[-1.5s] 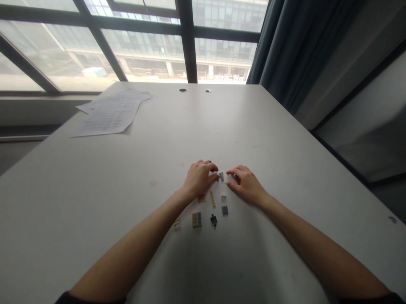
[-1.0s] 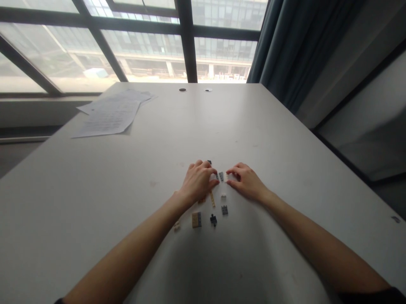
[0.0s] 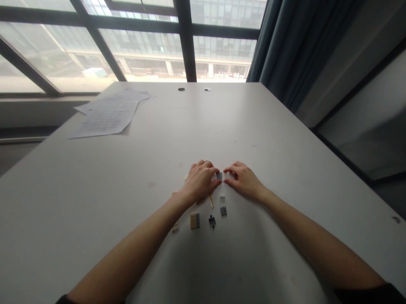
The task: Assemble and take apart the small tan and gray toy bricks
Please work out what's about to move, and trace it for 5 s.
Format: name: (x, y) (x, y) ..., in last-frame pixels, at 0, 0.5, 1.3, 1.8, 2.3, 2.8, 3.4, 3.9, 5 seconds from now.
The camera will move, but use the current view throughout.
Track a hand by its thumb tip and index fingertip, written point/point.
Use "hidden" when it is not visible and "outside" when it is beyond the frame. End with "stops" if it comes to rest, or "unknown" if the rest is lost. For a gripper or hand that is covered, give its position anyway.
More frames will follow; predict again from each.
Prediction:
narrow tan strip: (211, 202) (211, 202) (211, 202) (211, 202) (211, 202) (211, 202) (211, 202) (211, 200) (205, 210)
left hand: (221, 181)/(221, 175) (191, 169)/(192, 163) (185, 192)/(184, 187) (154, 246)/(156, 232) (151, 242)/(152, 229) (153, 240)/(153, 228) (156, 235)/(158, 223) (173, 211)/(180, 191) (179, 207)/(181, 191)
right hand: (225, 179)/(223, 173) (239, 173)/(238, 166) (239, 175)/(237, 170) (241, 176)/(238, 171) (239, 187)/(235, 181) (234, 196)/(229, 190) (232, 196)/(227, 191) (216, 207)/(207, 193) (206, 217)/(208, 202)

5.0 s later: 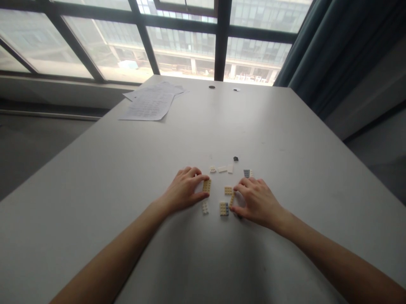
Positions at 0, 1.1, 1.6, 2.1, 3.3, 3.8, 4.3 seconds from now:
narrow tan strip: (232, 200) (234, 197) (233, 196) (213, 186) stops
small black brick: (235, 159) (235, 159) (235, 159) (235, 159) (235, 159) (237, 156) (244, 176)
left hand: (208, 193)/(210, 179) (209, 194)/(209, 179) (209, 194)/(210, 179) (209, 195)/(209, 176) (221, 165)/(225, 158) (243, 158)/(243, 158) (243, 171)/(237, 171)
right hand: (232, 207)/(234, 194) (230, 204)/(233, 191) (231, 200)/(234, 194) (214, 194)/(210, 179) (273, 192)/(273, 183) (271, 191)/(269, 186) (262, 186)/(260, 172)

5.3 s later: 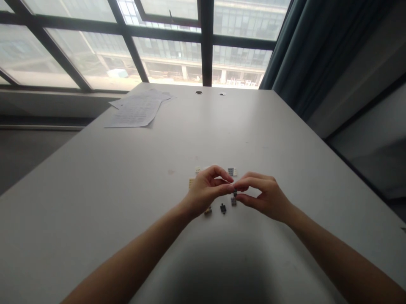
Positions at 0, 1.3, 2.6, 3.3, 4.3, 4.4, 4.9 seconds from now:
small black brick: (234, 191) (243, 200) stops
left hand: (237, 187)/(228, 181) (167, 188)/(166, 189) (168, 189)/(167, 190) (168, 190)/(167, 190) (169, 190)/(167, 188) (172, 188)/(169, 186) (202, 169)/(202, 161)
right hand: (236, 197)/(233, 190) (248, 200)/(239, 194) (248, 198)/(237, 194) (246, 201)/(244, 200) (250, 194)/(249, 187) (252, 188)/(250, 179) (233, 178)/(232, 166)

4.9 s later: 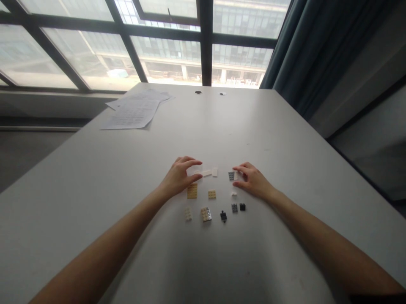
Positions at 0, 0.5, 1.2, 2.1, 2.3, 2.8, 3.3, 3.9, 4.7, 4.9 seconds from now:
small tan plate: (212, 195) (212, 195) (212, 195) (212, 195) (212, 195) (212, 195) (211, 194) (209, 193) (255, 178) (253, 178)
left hand: (202, 173)/(202, 164) (206, 172)/(210, 173) (209, 170)/(208, 165) (232, 179)/(232, 174) (232, 179)/(233, 175) (218, 169)/(217, 159) (179, 188)/(180, 182) (181, 188)/(183, 182) (178, 189)/(180, 184) (177, 189)/(178, 184)
right hand: (234, 182)/(232, 169) (216, 175)/(213, 173) (235, 172)/(233, 162) (235, 179)/(233, 172) (235, 179)/(233, 173) (238, 177)/(237, 168) (211, 200)/(211, 194) (208, 198)/(210, 196) (256, 178)/(253, 177) (252, 180)/(250, 179)

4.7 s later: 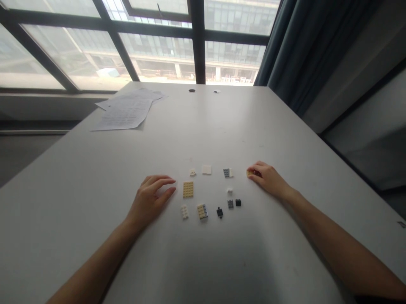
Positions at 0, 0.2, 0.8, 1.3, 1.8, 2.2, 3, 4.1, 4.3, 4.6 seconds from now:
gray studded plate: (226, 173) (226, 173) (226, 173) (226, 173) (226, 173) (226, 173) (227, 172) (228, 172) (226, 171) (234, 165)
small white plate: (231, 173) (231, 173) (231, 173) (231, 173) (231, 173) (231, 173) (231, 173) (232, 172) (231, 171) (238, 166)
small tan plate: (250, 174) (248, 174) (203, 183) (200, 185) stops
white studded plate: (185, 212) (185, 212) (185, 212) (185, 212) (185, 213) (208, 195) (238, 171) (235, 172) (234, 170) (241, 165)
left hand: (174, 188)/(175, 183) (173, 188)/(174, 183) (174, 190)/(176, 186) (175, 192)/(178, 188) (186, 219)/(186, 209) (200, 219)/(197, 218) (229, 191)/(229, 177) (228, 189)/(230, 175) (231, 193)/(232, 183) (239, 187)/(238, 177)
right hand: (251, 174)/(249, 173) (248, 176)/(245, 175) (203, 186)/(202, 186) (199, 187)/(198, 185) (229, 188)/(225, 181) (213, 214)/(210, 200) (238, 169)/(237, 168) (241, 178)/(236, 172) (236, 182)/(230, 178) (243, 174)/(237, 171)

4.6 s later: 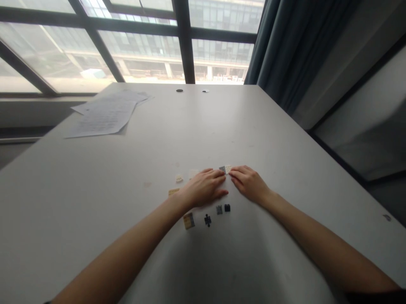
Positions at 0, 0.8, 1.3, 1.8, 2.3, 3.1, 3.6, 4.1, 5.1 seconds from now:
gray studded plate: (223, 169) (232, 163) stops
small white plate: (227, 169) (236, 162) stops
large tan plate: (172, 192) (172, 196) (173, 198) (174, 198) (205, 171) (244, 175) stops
white studded plate: (230, 168) (239, 162) stops
left hand: (228, 192)/(227, 181) (227, 174)/(229, 166) (175, 210)/(175, 187) (180, 205)/(180, 188) (212, 181)/(208, 162) (250, 181)/(243, 173) (247, 181)/(243, 162) (186, 202)/(189, 185) (181, 198)/(189, 186)
right hand: (232, 178)/(227, 175) (243, 170)/(238, 162) (241, 176)/(235, 169) (244, 175)/(240, 169) (252, 173)/(250, 168) (253, 170)/(250, 167) (256, 168)/(254, 166) stops

